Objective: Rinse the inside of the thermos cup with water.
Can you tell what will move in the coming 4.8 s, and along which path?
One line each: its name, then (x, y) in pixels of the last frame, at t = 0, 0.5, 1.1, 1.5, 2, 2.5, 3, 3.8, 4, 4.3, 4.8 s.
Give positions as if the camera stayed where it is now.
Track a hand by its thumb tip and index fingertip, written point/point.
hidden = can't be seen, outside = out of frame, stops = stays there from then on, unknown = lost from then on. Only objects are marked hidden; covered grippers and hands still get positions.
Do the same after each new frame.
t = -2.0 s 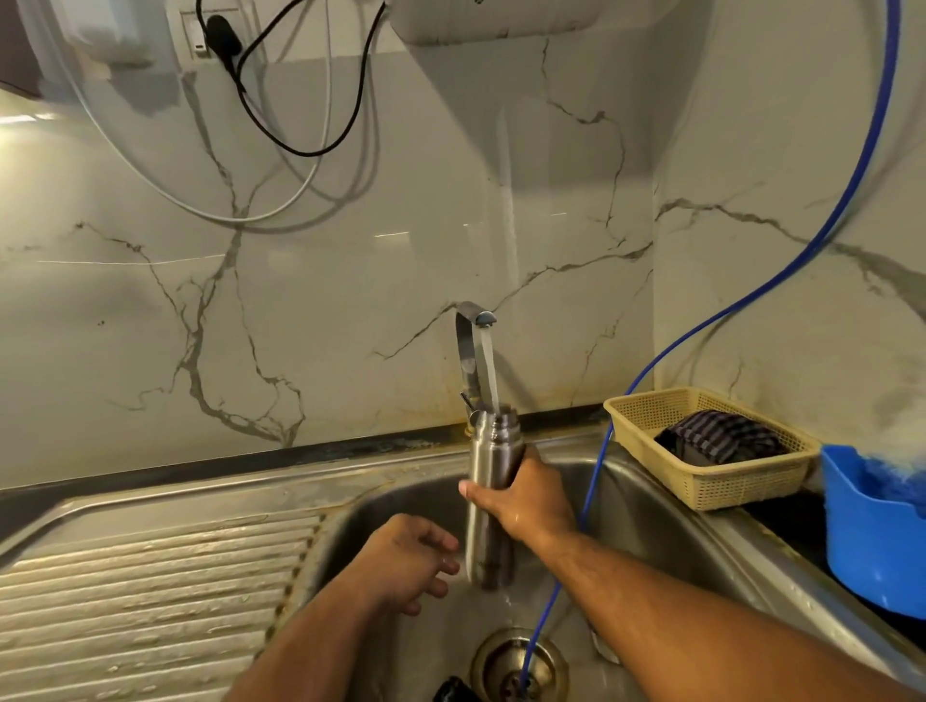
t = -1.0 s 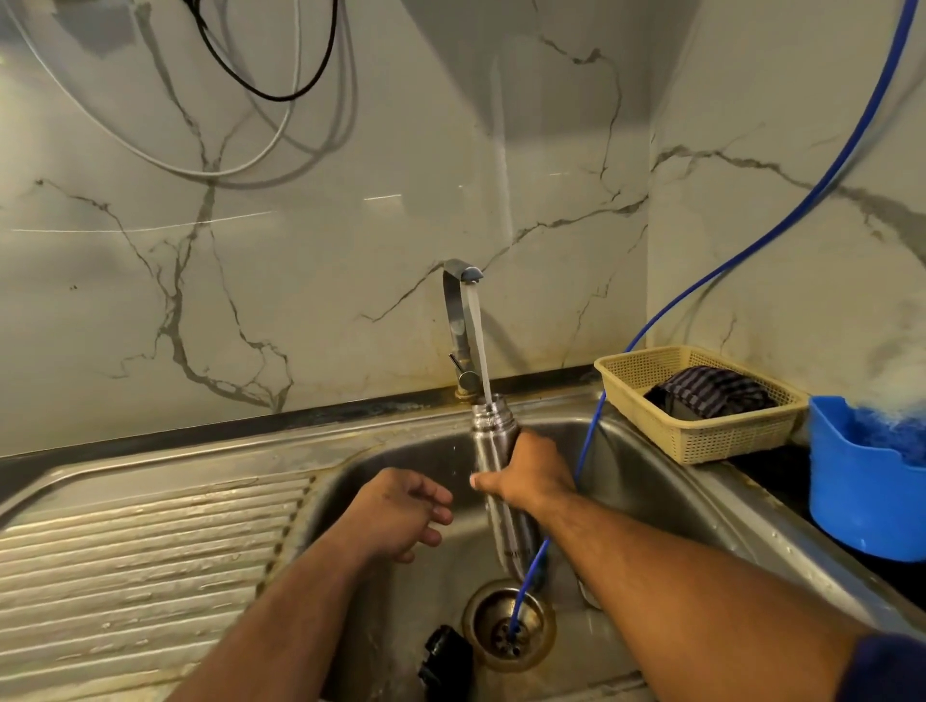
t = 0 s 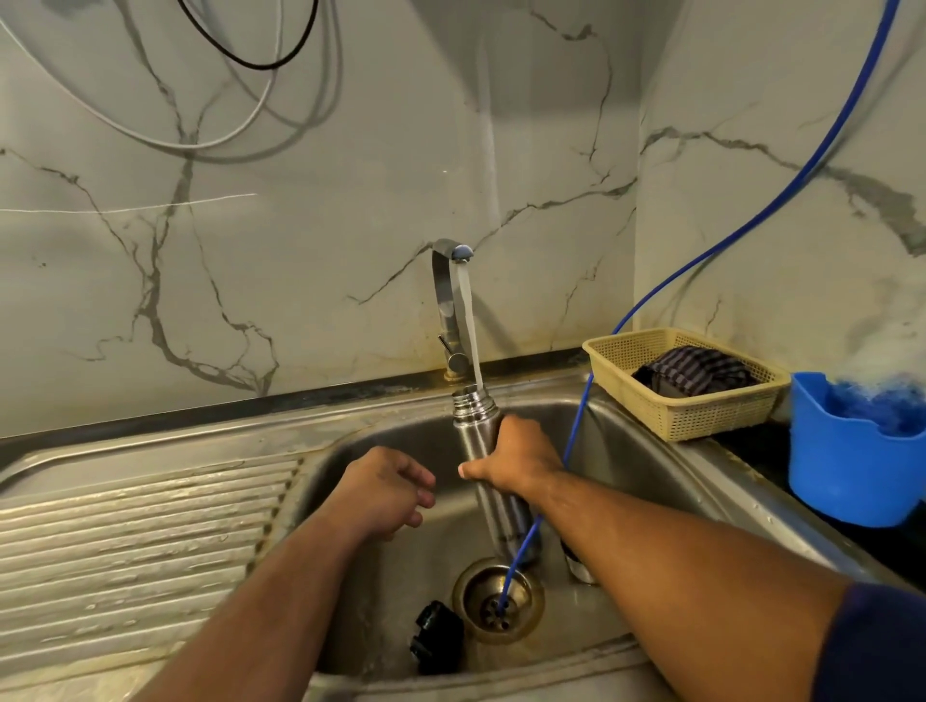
stainless steel thermos bottle: (495, 475) (442, 431) (433, 468) (427, 467) (422, 463) (375, 438) (214, 334) (168, 381) stops
left hand: (408, 485)/(431, 482) (409, 433)/(414, 492) (470, 444)/(419, 372) (457, 432)/(401, 361) (460, 447)/(416, 402) (410, 400)/(363, 380) (239, 287)/(200, 299) (196, 334)/(147, 340) (198, 342)/(127, 336) (248, 298)/(207, 265) (437, 391)/(450, 350)
right hand: (460, 459)/(486, 438) (434, 404)/(485, 371) (466, 451)/(465, 491) (470, 505)/(449, 498) (416, 531)/(415, 478) (413, 511)/(415, 445) (402, 491)/(391, 432) (406, 489)/(397, 430) (408, 491)/(399, 430) (423, 493)/(418, 452) (438, 500)/(438, 481)

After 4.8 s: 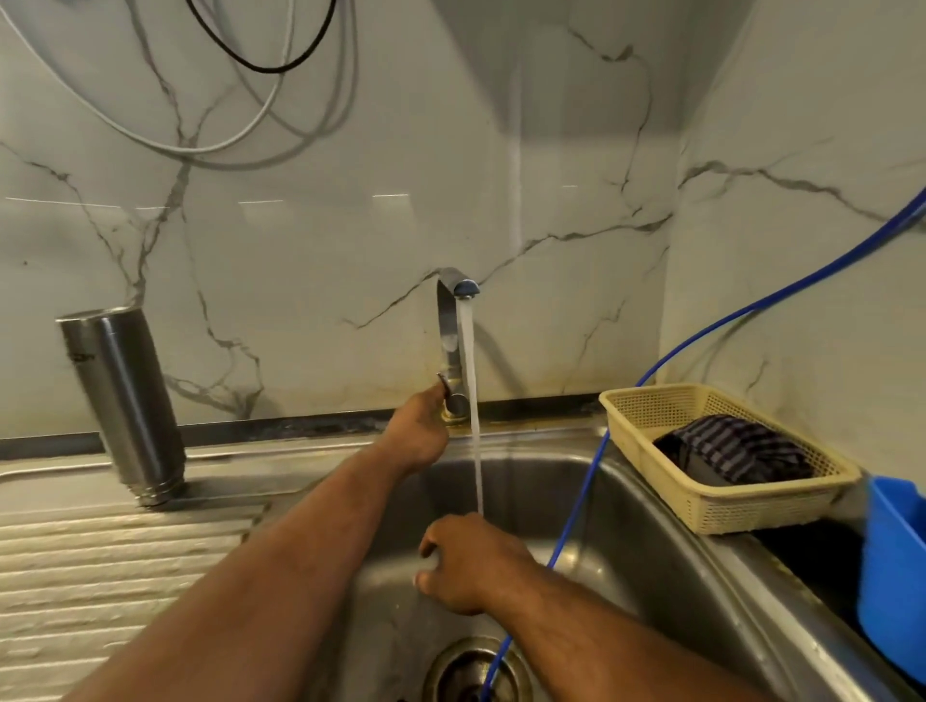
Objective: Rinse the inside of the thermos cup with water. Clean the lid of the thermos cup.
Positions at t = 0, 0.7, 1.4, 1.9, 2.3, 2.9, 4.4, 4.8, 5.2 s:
black thermos stopper lid: outside outside outside outside (436, 470) (463, 445) (500, 516) (588, 536) (556, 536)
left hand: (430, 437)/(449, 389) (428, 438)/(445, 378) outside/(384, 701) outside (458, 508)/(436, 454) (439, 425)/(474, 448) (529, 524)/(494, 494) (624, 575)/(576, 505) (593, 574)/(547, 508)
right hand: (415, 573)/(420, 545) (427, 580)/(433, 564) (515, 568)/(525, 584) (528, 568)/(548, 586) (444, 445)/(442, 462) (476, 453)/(477, 413) (563, 381)/(547, 381) outside outside

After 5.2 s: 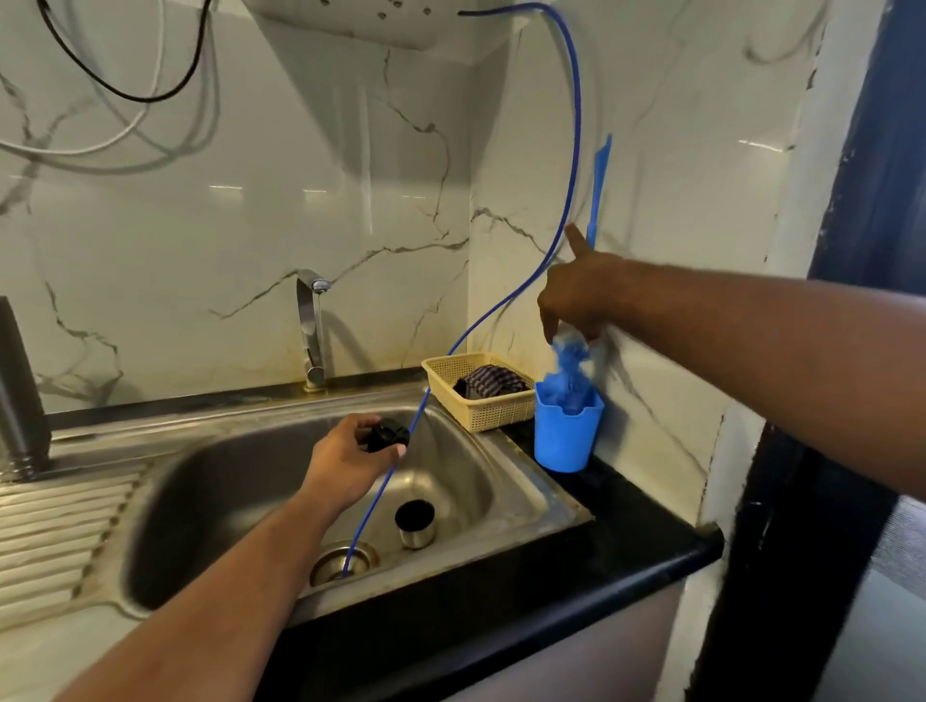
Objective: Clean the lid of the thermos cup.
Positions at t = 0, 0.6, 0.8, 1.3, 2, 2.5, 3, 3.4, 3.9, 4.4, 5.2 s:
black thermos stopper lid: (383, 436) (366, 425) (340, 390) (233, 419) (246, 420) (242, 427) (232, 435) (244, 424) (253, 416) (234, 420) (243, 404)
blue and white bottle brush: (579, 304) (599, 293) (539, 249) (329, 393) (344, 403) (333, 409) (326, 416) (336, 405) (341, 397) (330, 398) (325, 398)
left hand: (403, 449)/(379, 422) (386, 426)/(365, 415) (361, 394)/(346, 384) (276, 423)/(250, 399) (274, 433)/(251, 406) (283, 432)/(260, 414) (279, 435)/(256, 412) (285, 435)/(257, 408) (234, 384)/(270, 410) (197, 387)/(263, 406) (211, 383)/(260, 387)
right hand: (594, 338)/(554, 332) (609, 328)/(566, 303) (527, 283)/(524, 245) (304, 414)/(298, 373) (323, 420)/(317, 377) (309, 426)/(301, 378) (304, 434)/(293, 383) (312, 421)/(306, 371) (315, 413)/(313, 365) (307, 418)/(301, 365) (302, 412)/(300, 358)

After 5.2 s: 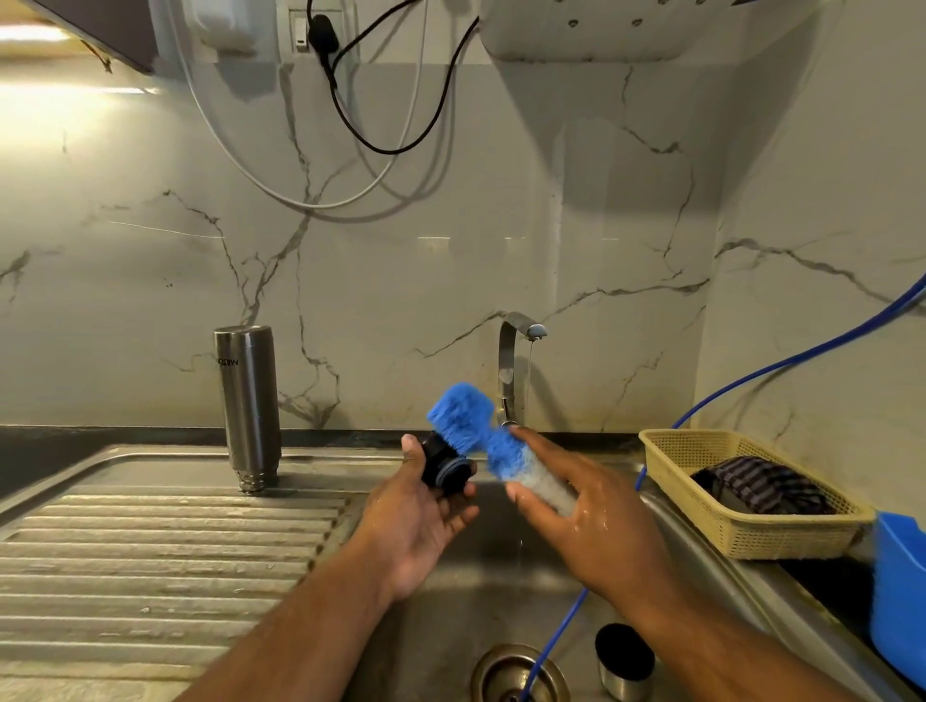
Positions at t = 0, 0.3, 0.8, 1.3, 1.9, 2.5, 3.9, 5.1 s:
black thermos stopper lid: (444, 466) (444, 462) (446, 469) (443, 453) (451, 449) (450, 462) (452, 460) (458, 455)
left hand: (417, 436)/(462, 445) (413, 434)/(463, 442) (416, 433)/(461, 439) (409, 431)/(455, 436) (440, 438)/(457, 438) (433, 432)/(458, 435) (434, 437)/(461, 442) (436, 446)/(461, 441)

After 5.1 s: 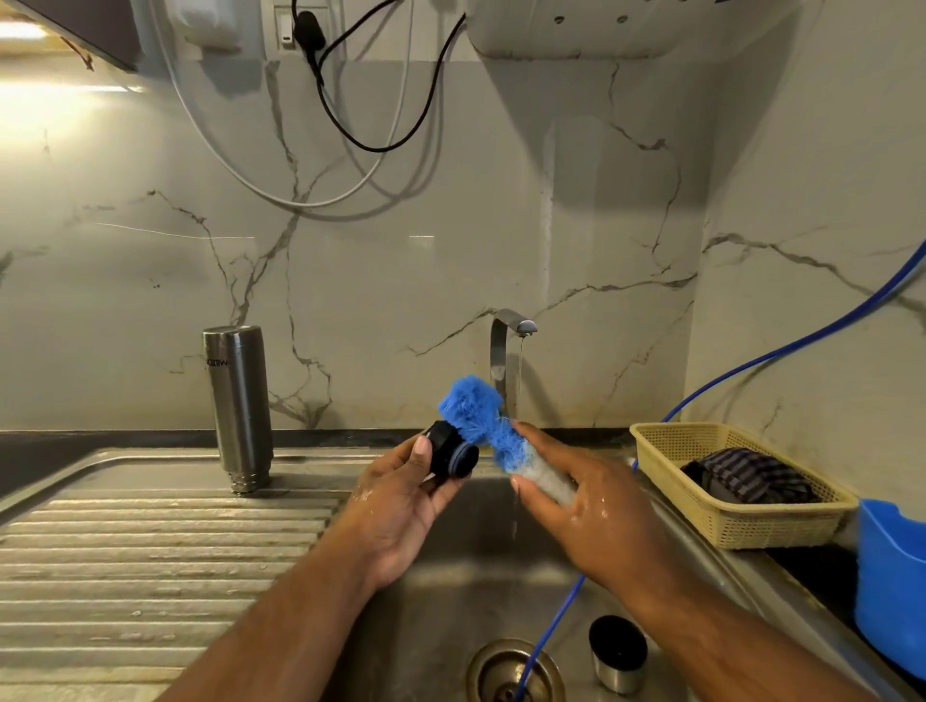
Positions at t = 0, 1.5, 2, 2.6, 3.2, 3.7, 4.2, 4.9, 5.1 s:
black thermos stopper lid: (450, 452) (447, 453) (452, 447) (433, 445) (428, 476) (446, 477) (435, 476) (422, 477) (407, 456)
blue and white bottle brush: (544, 472) (546, 470) (552, 473) (543, 486) (534, 495) (524, 490) (533, 498) (518, 498) (527, 499)
left hand: (428, 442)/(453, 437) (441, 453)/(448, 429) (432, 444)/(453, 431) (414, 437)/(450, 442) (436, 465)/(432, 463) (468, 484)/(442, 461) (452, 495)/(435, 448) (448, 482)/(420, 473) (418, 449)/(404, 457)
right hand: (517, 481)/(518, 414) (519, 482)/(520, 416) (521, 480)/(521, 417) (512, 497)/(513, 431) (510, 501)/(507, 436) (505, 492)/(498, 426) (515, 498)/(509, 433) (493, 499)/(490, 436) (504, 500)/(500, 436)

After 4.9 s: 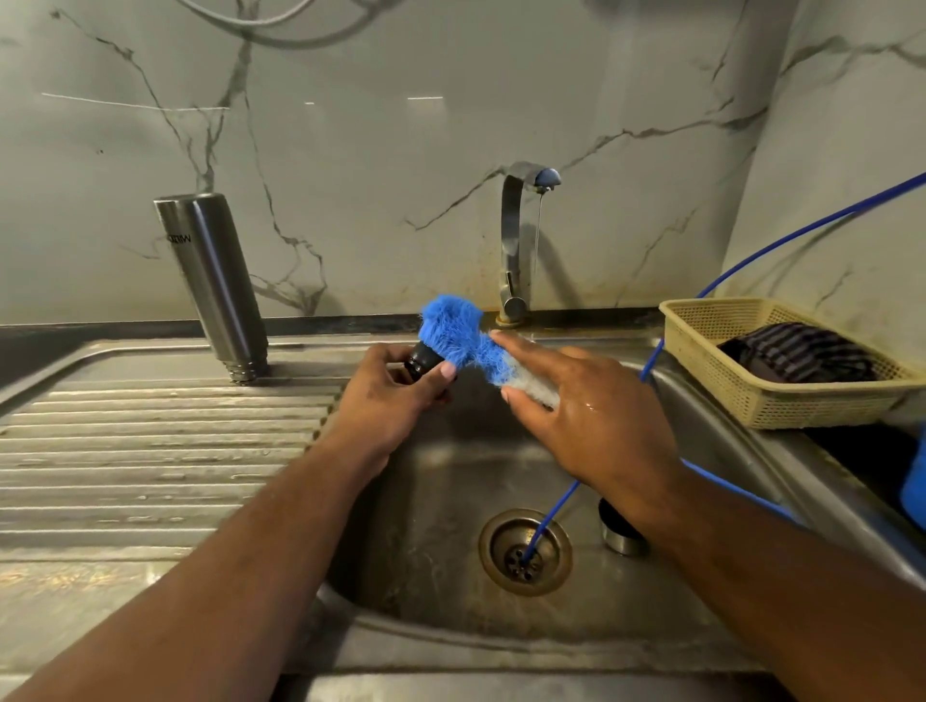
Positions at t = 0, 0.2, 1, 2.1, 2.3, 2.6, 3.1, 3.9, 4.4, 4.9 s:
black thermos stopper lid: (425, 362) (408, 340) (427, 359) (459, 363) (407, 338) (404, 334) (398, 335) (417, 350) (412, 344) (416, 363)
blue and white bottle brush: (532, 382) (543, 383) (533, 377) (529, 367) (536, 387) (532, 385) (514, 388) (529, 387) (527, 385) (556, 366)
left hand: (454, 366)/(424, 358) (419, 332)/(405, 341) (408, 324)/(447, 344) (430, 331)/(473, 343) (379, 321)/(433, 324) (373, 319)/(435, 320) (363, 324)/(432, 326) (390, 333)/(443, 367) (380, 322)/(445, 357) (438, 351)/(416, 348)
right hand: (505, 383)/(501, 313) (517, 384)/(513, 313) (509, 384)/(498, 312) (517, 377)/(505, 303) (512, 396)/(507, 321) (510, 394)/(498, 318) (506, 399)/(467, 338) (525, 395)/(478, 339) (528, 394)/(478, 341) (536, 373)/(509, 306)

